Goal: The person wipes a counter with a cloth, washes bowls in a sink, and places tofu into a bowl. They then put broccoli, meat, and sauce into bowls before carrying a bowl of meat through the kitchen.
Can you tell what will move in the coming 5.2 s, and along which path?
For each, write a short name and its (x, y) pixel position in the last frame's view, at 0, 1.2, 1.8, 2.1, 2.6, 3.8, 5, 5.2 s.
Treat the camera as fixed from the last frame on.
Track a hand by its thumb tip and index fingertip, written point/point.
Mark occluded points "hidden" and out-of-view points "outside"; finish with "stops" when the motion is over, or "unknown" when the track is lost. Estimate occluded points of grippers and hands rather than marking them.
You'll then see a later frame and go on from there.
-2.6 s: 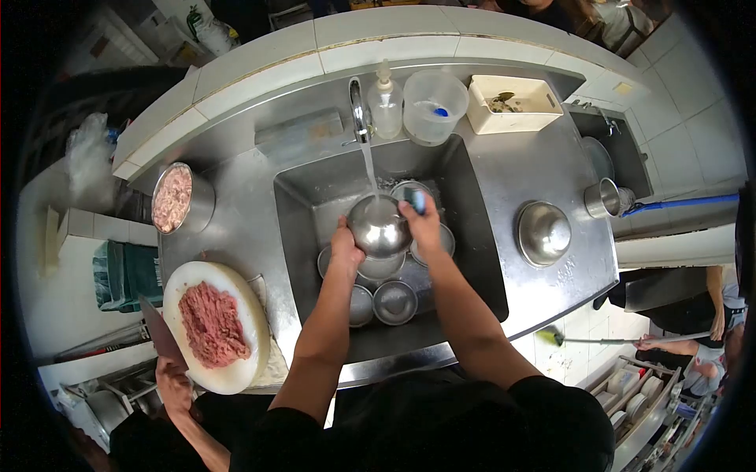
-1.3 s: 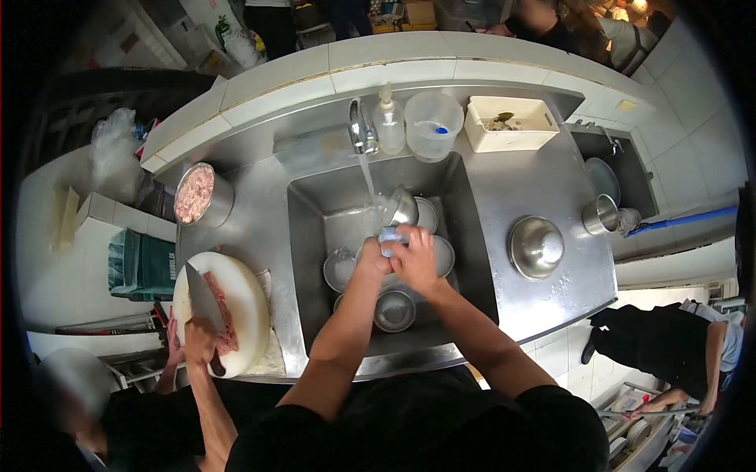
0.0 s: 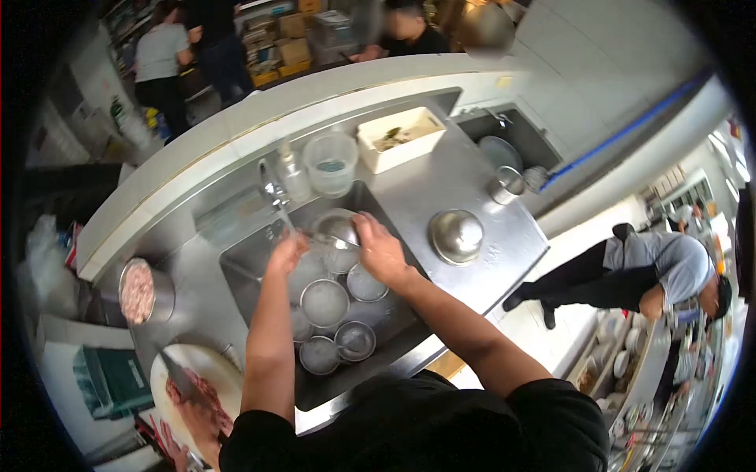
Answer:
left hand: (297, 232)/(299, 230) (551, 397)/(544, 399) (519, 400)/(513, 394) (550, 420)/(547, 413) outside outside stops
right hand: (368, 237)/(360, 217) (524, 423)/(528, 411) outside unknown

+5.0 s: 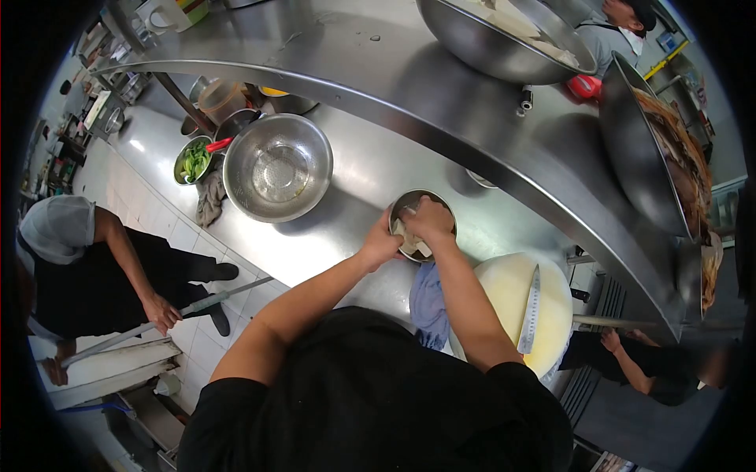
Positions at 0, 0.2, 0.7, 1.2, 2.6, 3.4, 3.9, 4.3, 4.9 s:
medium steel bowl: (422, 225) (421, 225) (418, 224) (418, 225) outside outside hidden hidden hidden
white tofu pieces: (410, 238) (410, 237) (415, 234) (409, 234) (499, 194) hidden hidden hidden hidden
small steel bowl: (481, 178) (481, 178) (482, 180) hidden (499, 194) hidden hidden hidden hidden
blue cloth: (429, 304) (429, 304) (429, 304) (429, 304) (419, 290) (321, 287) (242, 266) hidden hidden
left hand: (401, 241)/(399, 205) (403, 241)/(401, 205) (396, 240)/(396, 207) (396, 241)/(397, 209) (197, 16)/(223, 15) (269, 404)/(266, 398) (243, 377)/(245, 376) (203, 354)/(208, 356) (149, 285)/(153, 287)
right hand: (404, 214)/(421, 208) (406, 212)/(420, 203) (482, 165)/(487, 167) (405, 215)/(406, 205) (412, 288)/(420, 259) (329, 295)/(330, 263) (177, 281)/(172, 266) (113, 218)/(116, 214) (98, 179)/(101, 176)

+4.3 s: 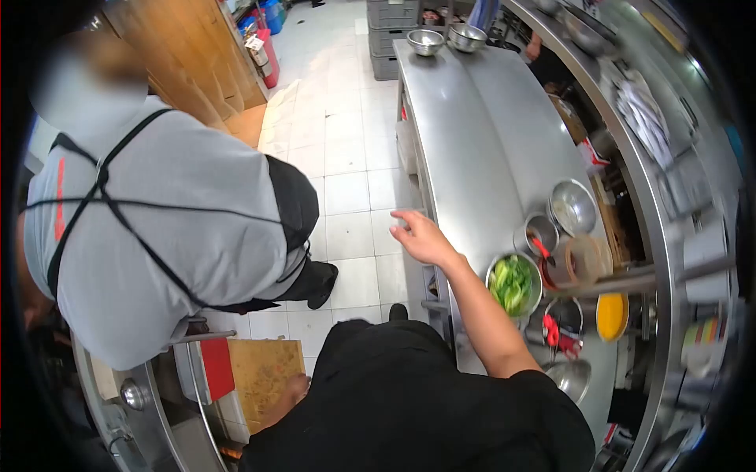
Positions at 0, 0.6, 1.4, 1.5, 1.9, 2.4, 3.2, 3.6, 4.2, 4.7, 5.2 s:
steel mixing bowl: (467, 35) (467, 35) (467, 35) (467, 35) (459, 14) (419, 18) (478, 45) (477, 64) (479, 62) (476, 54) (479, 52)
left hand: (310, 379)/(311, 378) (306, 241)/(307, 245) (311, 94)/(309, 100) (320, 84)/(318, 89) (324, 50)/(323, 50) (409, 32)/(411, 34) (477, 44)/(477, 42) (485, 56)/(480, 53) (481, 54)/(475, 50) (483, 47)/(481, 46) (484, 47)/(489, 46)
right hand: (394, 228)/(395, 215) (372, 85)/(376, 85) (474, 39)/(474, 44) (478, 35)/(478, 40) (468, 19)/(476, 12) (421, 14)/(423, 20) (480, 41)/(484, 48) (480, 58)/(483, 65) (485, 62)/(487, 66) (481, 54)/(483, 58) (485, 53)/(486, 55)

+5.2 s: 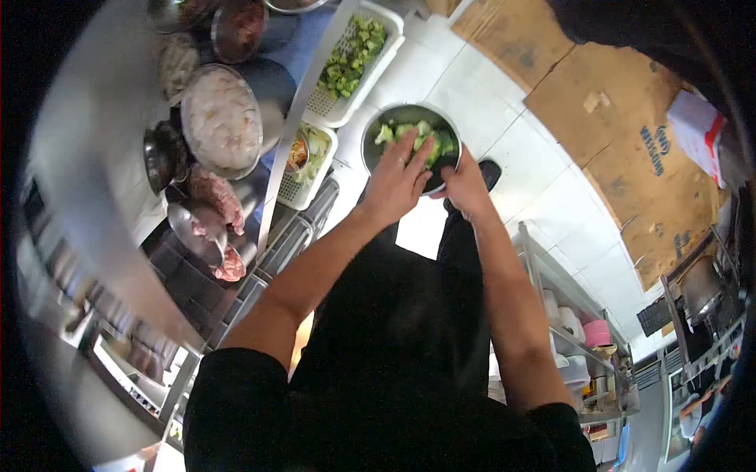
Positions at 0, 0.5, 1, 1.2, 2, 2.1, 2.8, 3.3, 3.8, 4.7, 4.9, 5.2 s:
steel mixing bowl: (411, 147) (435, 251) hidden hidden outside outside hidden outside outside outside (501, 459) (502, 452)
handful of broccoli: (412, 140) (437, 252) outside hidden outside outside hidden outside outside outside (500, 457) (502, 450)
handful of dark brown meat or mushroom pieces: hidden hidden hidden hidden hidden hidden hidden hidden outside (449, 440) stops
left hand: (422, 169)/(426, 135) (415, 295)/(400, 249) (271, 352)/(258, 335) (291, 335)/(286, 319) outside outside outside outside (274, 470)/(261, 469) outside (472, 469)/(477, 468) (466, 464)/(478, 462)
right hand: (446, 171)/(445, 143) (479, 276)/(478, 227) unknown

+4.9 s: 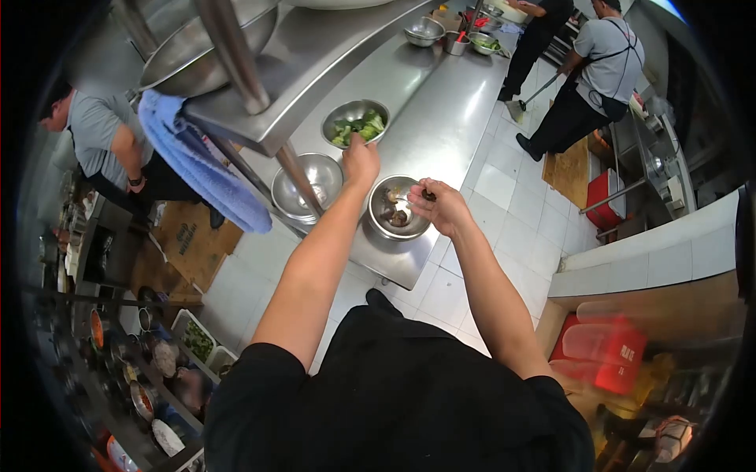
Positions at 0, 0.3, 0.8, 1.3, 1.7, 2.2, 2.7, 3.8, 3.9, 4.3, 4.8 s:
orange carrot slices: hidden hidden hidden hidden hidden outside outside (343, 145) stops
left hand: (374, 144)/(364, 142) (377, 160)/(366, 148) (388, 192)/(386, 192) (384, 222)/(384, 226) (394, 188)/(391, 192) (381, 281)/(382, 283) (424, 367)/(427, 371) (432, 368)/(433, 373) (427, 362)/(428, 368) (421, 352)/(420, 356) (415, 347)/(413, 351)
right hand: (428, 181)/(421, 183) (430, 174)/(424, 177) (403, 174)/(397, 176) outside outside outside outside outside outside outside outside

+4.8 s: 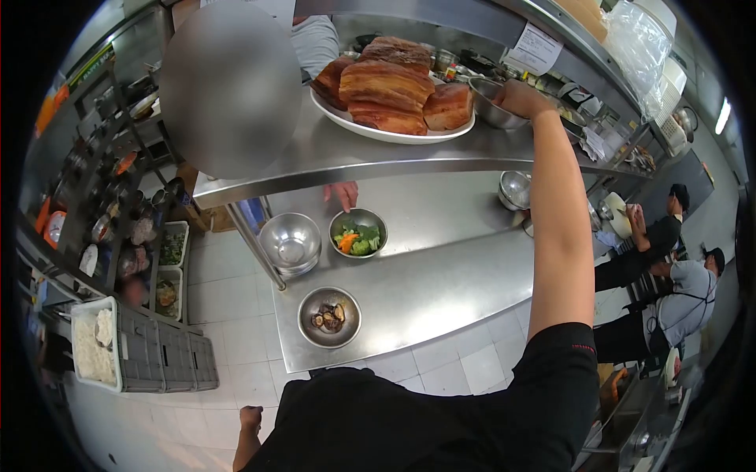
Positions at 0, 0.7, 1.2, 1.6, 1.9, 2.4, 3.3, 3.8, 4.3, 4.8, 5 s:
handful of dark brown meat or mushroom pieces: (328, 316) (328, 316) (328, 316) (331, 317) (321, 308) (333, 305) (393, 271) stops
orange carrot slices: (486, 131) (442, 194) (338, 235) hidden hidden hidden hidden hidden hidden hidden hidden
left hand: (262, 408)/(260, 409) (272, 410)/(268, 414) (263, 408)/(261, 409) (220, 387)/(221, 387) (200, 394)/(201, 394) (207, 399)/(210, 402) (55, 160)/(58, 167) (175, 283)/(177, 282) (234, 427)/(234, 431) (345, 386)/(341, 378) (381, 339)/(378, 336)
right hand: (498, 104)/(500, 102) (444, 190)/(440, 189) (356, 313)/(369, 310) (345, 326)/(354, 324) (338, 312)/(349, 313) (354, 309)/(360, 305) (408, 314)/(403, 313) (410, 292)/(429, 289) (398, 280)/(403, 267) (392, 300)/(388, 283) (395, 302)/(390, 291)

